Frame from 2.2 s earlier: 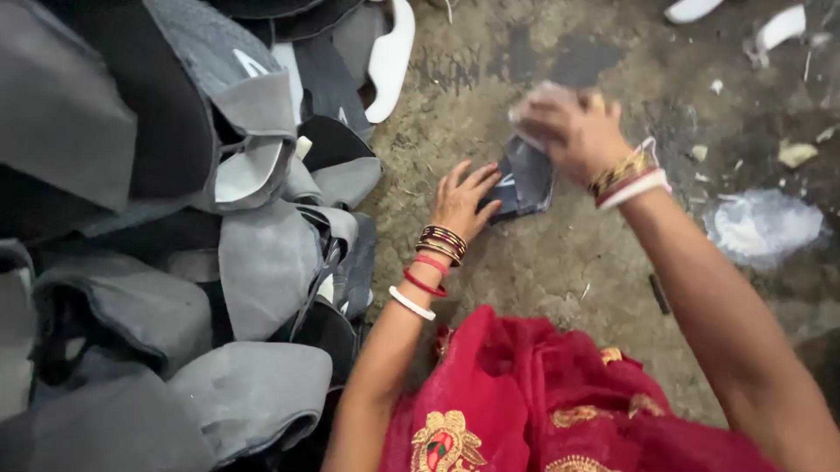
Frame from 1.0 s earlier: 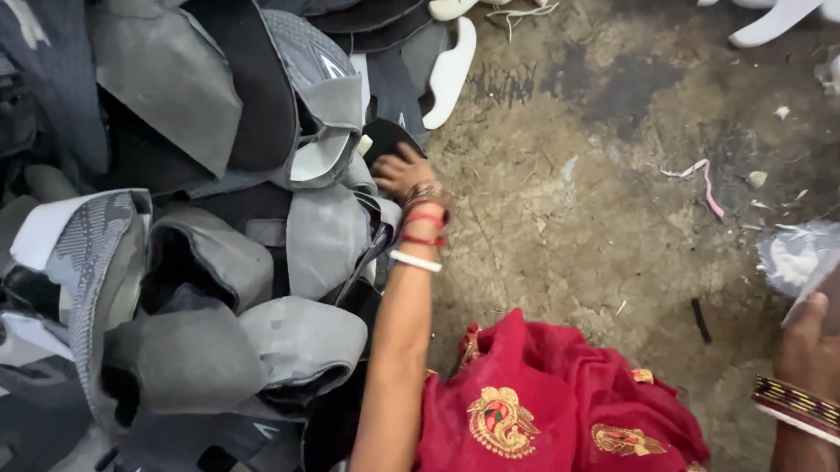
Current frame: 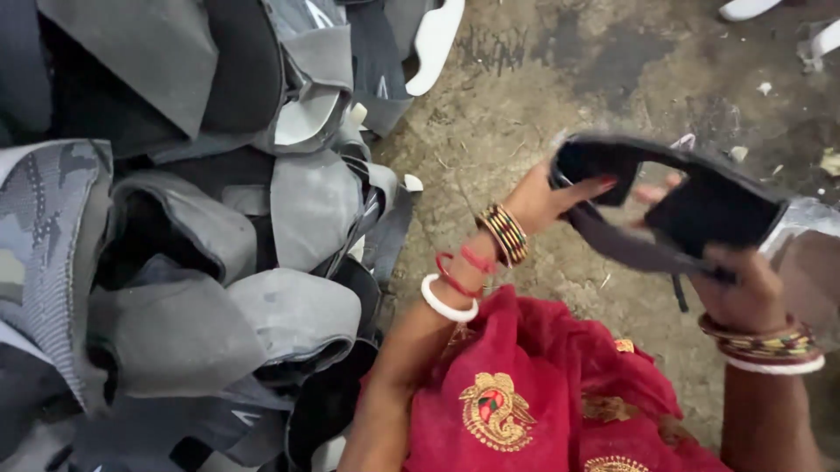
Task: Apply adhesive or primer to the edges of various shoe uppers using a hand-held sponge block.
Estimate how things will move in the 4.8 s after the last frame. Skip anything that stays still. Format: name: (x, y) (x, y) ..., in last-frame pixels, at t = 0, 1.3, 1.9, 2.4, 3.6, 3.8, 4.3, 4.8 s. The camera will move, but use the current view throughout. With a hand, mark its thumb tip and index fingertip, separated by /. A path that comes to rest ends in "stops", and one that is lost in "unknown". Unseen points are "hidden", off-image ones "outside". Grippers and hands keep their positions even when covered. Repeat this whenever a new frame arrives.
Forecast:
brown and white sponge block: (811, 269) outside (666, 160) (634, 198) (578, 149) (570, 137) (622, 136) (685, 134)
grey and black shoe upper: (667, 203) (650, 139) (650, 143) (628, 179) (573, 140) (571, 131) (648, 162) (687, 108)
left hand: (605, 190)/(601, 164) (603, 102)/(598, 136) (615, 129)/(592, 145) (592, 201)/(623, 167) (527, 153)/(524, 131) (524, 155)/(525, 135) (597, 203)/(618, 159) (662, 86)/(656, 60)
right hand: (706, 244)/(697, 172) (792, 303)/outside (601, 203)/(600, 166) (574, 221)/(576, 181) (557, 208)/(546, 164) (546, 176)/(545, 136) (579, 197)/(595, 156) (584, 179)/(582, 149)

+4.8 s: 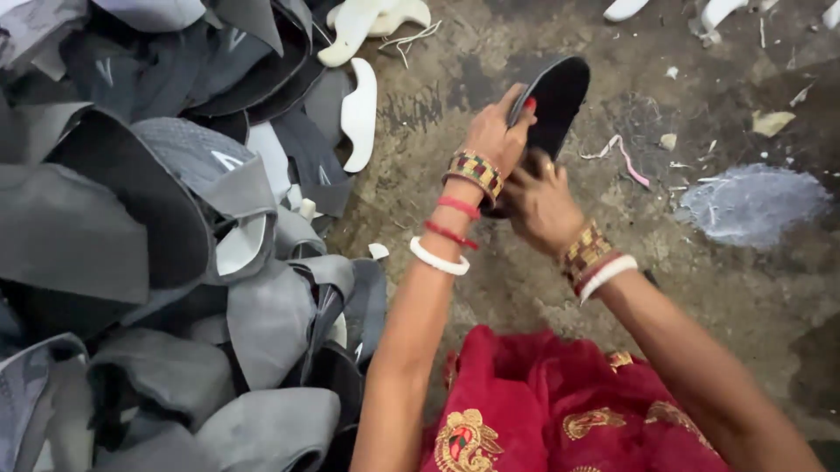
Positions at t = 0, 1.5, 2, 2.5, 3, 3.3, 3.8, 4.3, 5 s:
brown and white sponge block: (525, 170) (522, 111) (469, 181) (467, 204) (510, 180) (580, 185) (482, 145) (491, 201) (640, 176)
grey and black shoe upper: (545, 125) (474, 225) (450, 233) (472, 225) (464, 224) (469, 211) (481, 214) (486, 195) (494, 199)
left hand: (528, 105)/(517, 82) (433, 250)/(408, 214) (487, 281)/(464, 230) (466, 263)/(465, 229) (467, 247)/(467, 228) (462, 233)/(462, 228) (463, 217)/(460, 198) (463, 227)/(468, 202) (464, 220)/(435, 204)
right hand: (507, 207)/(492, 182) (563, 108)/(515, 92) (497, 173)/(468, 162) (478, 236)/(449, 203) (514, 205)/(500, 173) (579, 203)/(582, 158) (491, 173)/(466, 145) (510, 233)/(473, 213) (640, 198)/(653, 155)

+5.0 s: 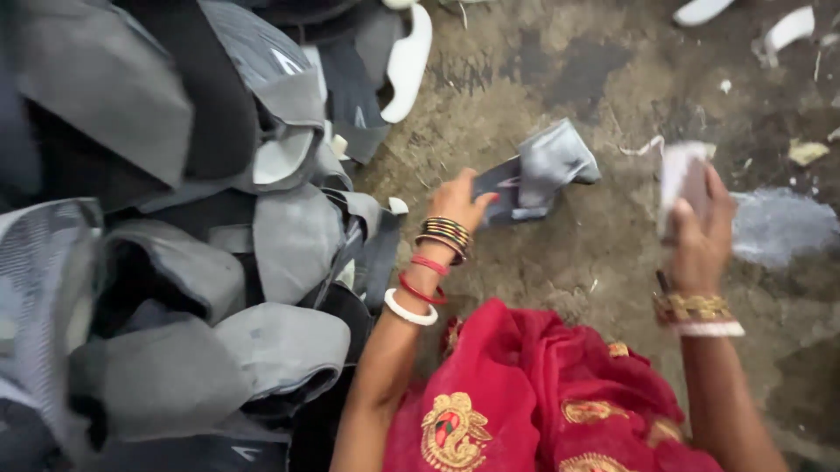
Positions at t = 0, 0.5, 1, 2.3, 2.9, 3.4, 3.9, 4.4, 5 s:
brown and white sponge block: (685, 187) (700, 220) (814, 254) (823, 262) (823, 262) (823, 262) (813, 245) (582, 170) (589, 210)
grey and black shoe upper: (352, 105) (352, 105) (335, 88) (569, 138) (572, 171) (544, 163) (537, 169) (529, 160) (539, 164)
left hand: (496, 190)/(471, 167) (702, 161)/(714, 94) (378, 116)/(313, 101) (522, 137)/(534, 110) (509, 194)/(517, 112) (535, 200)/(554, 154) (547, 217)/(548, 165) (524, 202)/(538, 157) (527, 191)/(534, 155)
right hand: (680, 208)/(705, 170) (689, 238)/(710, 200) (765, 267)/(819, 246) (560, 239)/(585, 205) (633, 204)/(636, 158) (564, 222)/(576, 169) (739, 253)/(819, 233) (574, 205)/(570, 161) (587, 249)/(574, 214)

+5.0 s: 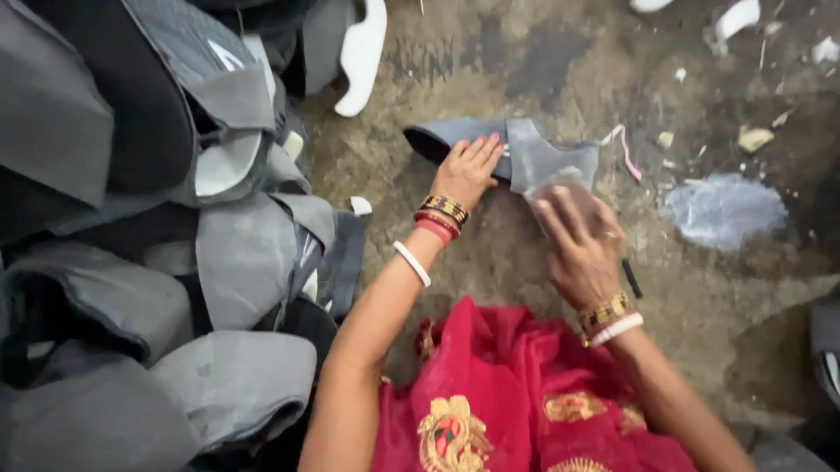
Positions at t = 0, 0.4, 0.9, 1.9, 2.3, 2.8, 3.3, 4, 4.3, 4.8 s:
brown and white sponge block: (562, 203) (574, 134) (795, 152) (534, 159) (650, 88) (722, 230) (695, 244) (599, 270) (522, 201) (522, 203)
grey and black shoe upper: (505, 155) (502, 150) (563, 124) (530, 142) (536, 147) (508, 189) (497, 185) (559, 148) (567, 142) (568, 133)
left hand: (494, 182)/(499, 146) (492, 162)/(499, 142) (514, 136)/(508, 129) (485, 144)/(478, 143) (496, 194)/(503, 172) (491, 230)/(491, 225) (465, 209)/(450, 196) (530, 142)/(548, 106) (530, 144)/(544, 109) (532, 136)/(546, 102)
right hand: (557, 241)/(543, 206) (560, 174)/(549, 129) (760, 191)/outside (554, 217)/(517, 177) (634, 133)/(662, 71) (724, 251)/(751, 204) (704, 261)/(722, 214) (609, 290)/(603, 248) (513, 234)/(505, 196) (516, 244)/(505, 202)

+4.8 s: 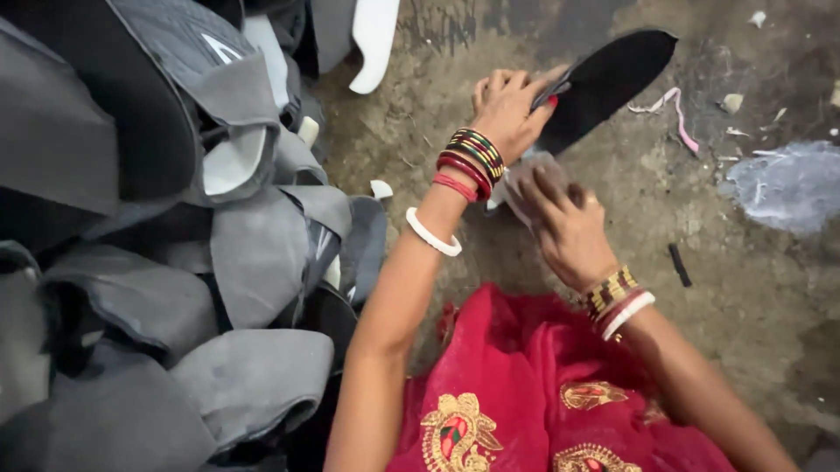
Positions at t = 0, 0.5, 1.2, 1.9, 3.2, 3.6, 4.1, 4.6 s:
brown and white sponge block: (535, 187) (537, 182) (551, 246) (476, 175) (796, 186) (786, 176) (793, 210) (793, 210)
grey and black shoe upper: (591, 102) (590, 116) (484, 150) (472, 155) hidden hidden hidden hidden
grey and black shoe upper: (332, 31) (332, 31) (332, 31) (332, 31) (345, 11) (359, 13) (620, 106) (594, 120)
left hand: (551, 109)/(564, 71) (549, 124)/(572, 70) (453, 192)/(447, 163) (452, 199)/(437, 170) (352, 53)/(315, 42) (352, 56)/(335, 50) (557, 219)/(564, 182) (454, 129)/(548, 118)
right hand: (538, 225)/(523, 182) (552, 220)/(526, 182) (551, 283)/(536, 238) (468, 211)/(461, 180) (754, 204)/(809, 168) (733, 188)/(794, 147) (660, 171)/(657, 160) (602, 217)/(598, 197)

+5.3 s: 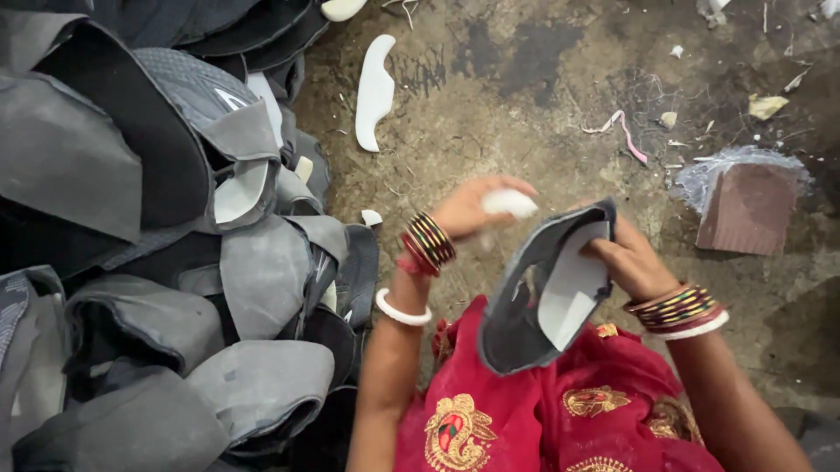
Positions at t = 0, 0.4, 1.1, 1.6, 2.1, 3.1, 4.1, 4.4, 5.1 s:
brown and white sponge block: (747, 207) (747, 207) (759, 214) hidden hidden (557, 159) (538, 163) (510, 147) (503, 153)
grey and black shoe upper: (549, 286) (594, 158) (562, 144) (577, 148) (589, 131) (572, 126) (521, 144) (487, 143) (506, 133)
white foam piece: (508, 203) (382, 11) (382, 11) (382, 11) (382, 11) (382, 11) (382, 11) hidden hidden
left hand: (508, 213)/(522, 177) (500, 201)/(498, 120) (520, 146)/(524, 140) (539, 148)/(536, 126) (536, 118)/(545, 107) (545, 132)/(546, 132) (477, 169)/(469, 148) (466, 172)/(462, 151) (478, 164)/(470, 140)
right hand: (596, 243)/(582, 224) (608, 210)/(613, 184) (714, 240)/(764, 201) unknown

